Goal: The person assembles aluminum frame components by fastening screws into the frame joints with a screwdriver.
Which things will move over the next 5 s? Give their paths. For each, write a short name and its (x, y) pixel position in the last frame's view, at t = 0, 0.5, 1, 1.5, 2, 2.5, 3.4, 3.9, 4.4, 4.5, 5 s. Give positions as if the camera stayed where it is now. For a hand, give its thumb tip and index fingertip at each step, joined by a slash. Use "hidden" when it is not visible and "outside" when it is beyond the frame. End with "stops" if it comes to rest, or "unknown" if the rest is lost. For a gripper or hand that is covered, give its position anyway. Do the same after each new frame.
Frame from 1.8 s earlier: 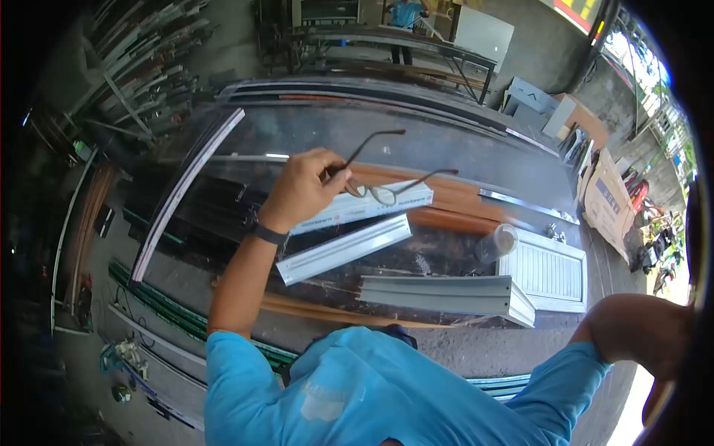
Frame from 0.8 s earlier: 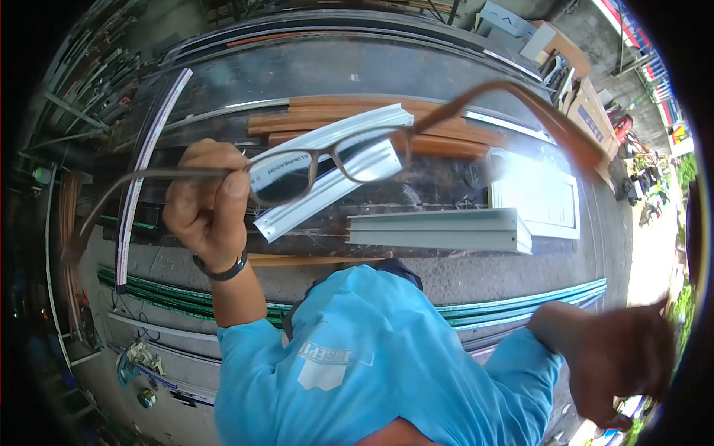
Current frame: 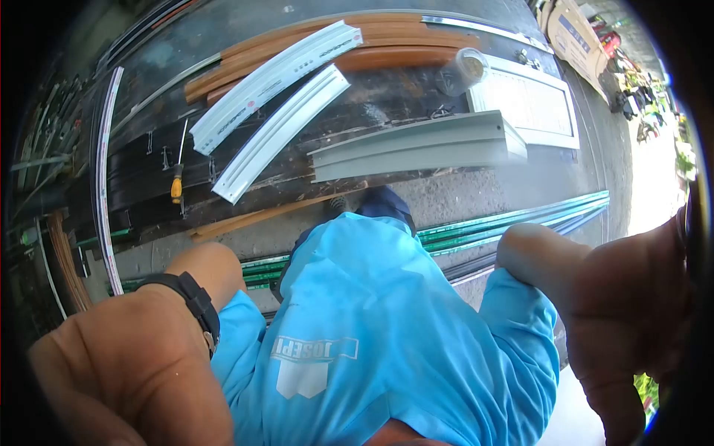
L-shaped aluminum frame section: (424, 147) (424, 147) (426, 159) (431, 161) (475, 28) (464, 52) (506, 149) (557, 138) (577, 142) (575, 143) (569, 126)
short white aluminum profile with blue label: (277, 130) (277, 130) (277, 130) (277, 130) (277, 130) (277, 130) (277, 130) (277, 130) (295, 120) (300, 111) (381, 51)

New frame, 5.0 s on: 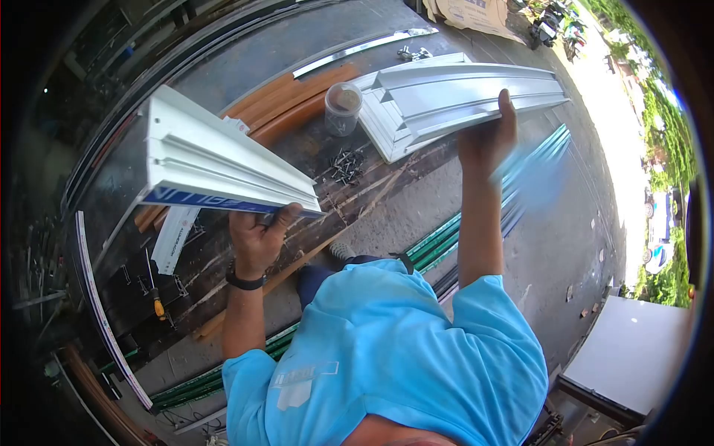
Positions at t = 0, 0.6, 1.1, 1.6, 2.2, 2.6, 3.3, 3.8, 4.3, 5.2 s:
L-shaped aluminum frame section: (469, 98) (458, 95) (457, 116) (466, 117) (474, 113) (457, 118) (453, 124) (445, 125) (452, 123) (454, 124)
short white aluminum profile with blue label: (223, 162) (352, 159) (358, 181) (370, 164) (361, 165) (358, 166) (355, 187) (351, 193) (355, 195) (336, 183)
left hand: (297, 210)/(285, 194) (372, 202)/(362, 196) (385, 201)/(342, 165) (412, 206)/(357, 122) (408, 207)/(352, 122) (409, 205)/(346, 121) (360, 121)/(368, 116) (340, 119)/(351, 119) (346, 120)/(354, 136) (241, 191)/(241, 185)
right hand: (507, 98)/(492, 83) (493, 89)/(477, 78) (484, 110)/(464, 92) (502, 111)/(482, 91) (502, 109)/(483, 89) (488, 112)/(466, 92) (400, 167)/(380, 152) (385, 174)/(371, 153) (377, 189)/(376, 159) (436, 201)/(414, 162)

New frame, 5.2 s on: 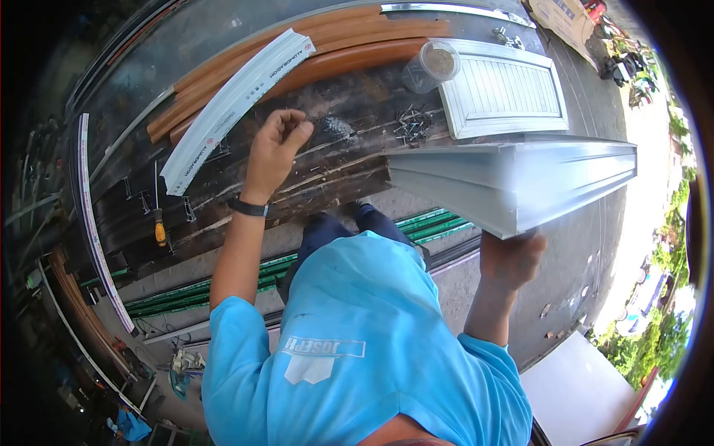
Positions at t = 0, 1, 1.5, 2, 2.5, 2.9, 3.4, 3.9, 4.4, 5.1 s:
short white aluminum profile with blue label: (455, 184) (455, 169) stops
yellow and black screwdriver: (158, 215) (158, 209) (220, 223) (262, 225) (314, 274) (339, 281) (355, 279) (339, 249) (335, 250) (334, 241)
left hand: (307, 130)/(305, 121) (163, 216)/(152, 212) (209, 242)/(204, 219) (239, 243)/(250, 223) (272, 287)/(289, 257) (287, 296)/(312, 267) (288, 308)/(294, 266) (284, 292)/(299, 249) (282, 298)/(295, 246) (279, 279)/(318, 262)
right hand: (540, 250)/(524, 188) (333, 172)/(330, 165) (332, 160)/(329, 153) (376, 175)/(374, 159) (479, 226)/(470, 195) (490, 228)/(481, 199) (473, 236)/(463, 195) (534, 244)/(520, 203) (540, 236)/(530, 188) (540, 234)/(535, 187)

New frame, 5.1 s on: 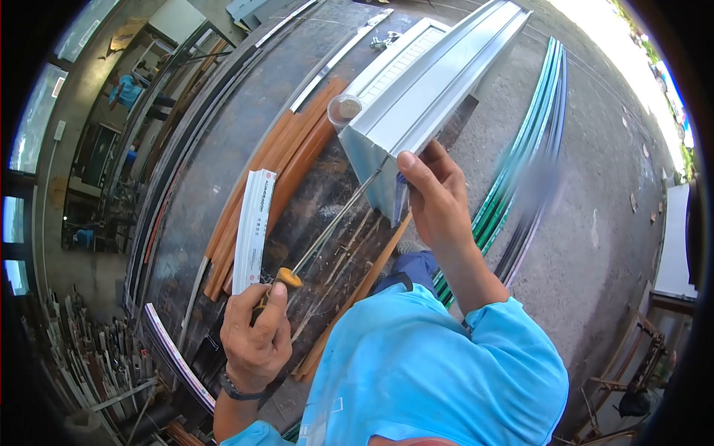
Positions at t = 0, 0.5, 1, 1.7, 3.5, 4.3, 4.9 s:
L-shaped aluminum frame section: (437, 80) (445, 83) (442, 88) (437, 93) hidden (445, 72) (455, 77)
short white aluminum profile with blue label: (374, 173) (375, 173) (374, 178) (373, 178) (391, 191) (393, 182) (391, 183)
yellow and black screwdriver: (293, 273) (305, 281) (322, 292) (318, 290) (317, 322) (328, 307) (348, 296)
left hand: (278, 312)/(277, 285) (292, 315)/(282, 290) (308, 316)/(299, 287) (310, 319)/(298, 284) (321, 343)/(300, 311) (336, 337)/(326, 314) (346, 321)/(327, 295)
right hand: (410, 157)/(400, 133) (413, 158)/(405, 133) (401, 152)/(400, 133) (405, 149)/(394, 139) (426, 125)/(422, 129) (422, 132)/(409, 138) (423, 147)/(413, 142)

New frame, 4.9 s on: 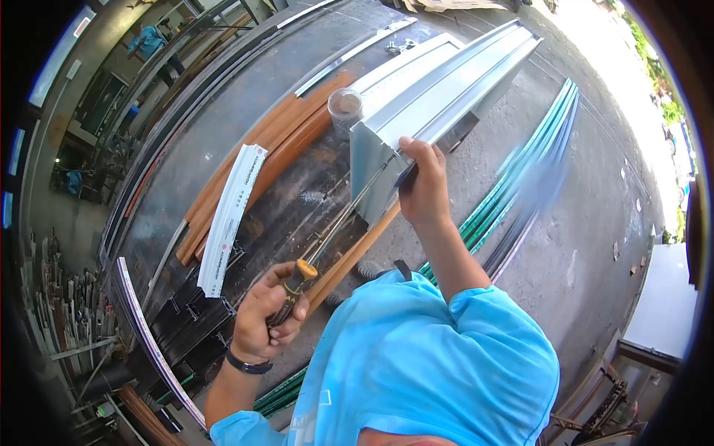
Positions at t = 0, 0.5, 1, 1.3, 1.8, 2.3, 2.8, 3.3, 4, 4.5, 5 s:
L-shaped aluminum frame section: (452, 84) (449, 81) (446, 81) (450, 75) (448, 90) (443, 93) (437, 94) (439, 90) stops
short white aluminum profile with blue label: (374, 173) (373, 165) (374, 163) (380, 159) (374, 167) (370, 172) (367, 175) (368, 168) (366, 172) (370, 170) (372, 168)
yellow and black screwdriver: (310, 264) (312, 260) (309, 253) (318, 257) (302, 266) (302, 270) (295, 271) (293, 266) (294, 258) (297, 259) (304, 257)
left hand: (304, 291)/(290, 258) (295, 283)/(294, 255) (302, 285)/(303, 255) (311, 292)/(299, 262) (293, 300)/(281, 271) (293, 305)/(282, 275) (268, 295)/(281, 270) (274, 297)/(263, 262) (286, 291)/(267, 255) (285, 301)/(273, 261) (295, 301)/(278, 253)
right hand: (408, 139)/(400, 135) (403, 137)/(396, 134) (403, 131)/(395, 126) (449, 101)/(417, 93) (433, 106)/(421, 93) (433, 114)/(419, 99) (428, 115)/(419, 100) (427, 106)/(414, 99) (424, 108)/(414, 99) (424, 106)/(414, 96) (430, 100)/(415, 93)

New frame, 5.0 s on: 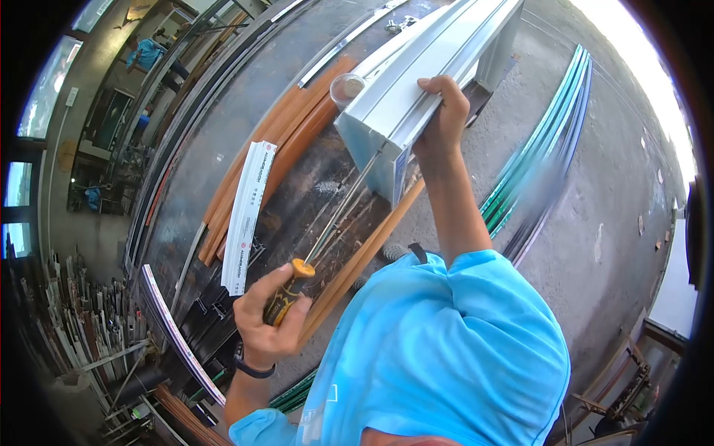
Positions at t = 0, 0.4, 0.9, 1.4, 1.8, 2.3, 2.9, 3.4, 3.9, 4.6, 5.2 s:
left hand: (301, 305)/(280, 261) (300, 294)/(290, 264) (299, 286)/(279, 247) (305, 302)/(284, 250) (291, 304)/(291, 257) (297, 293)/(275, 250) (289, 288)/(275, 257) (302, 301)/(289, 261) (308, 309)/(293, 260) (299, 288)/(291, 257) (302, 291)/(304, 258)

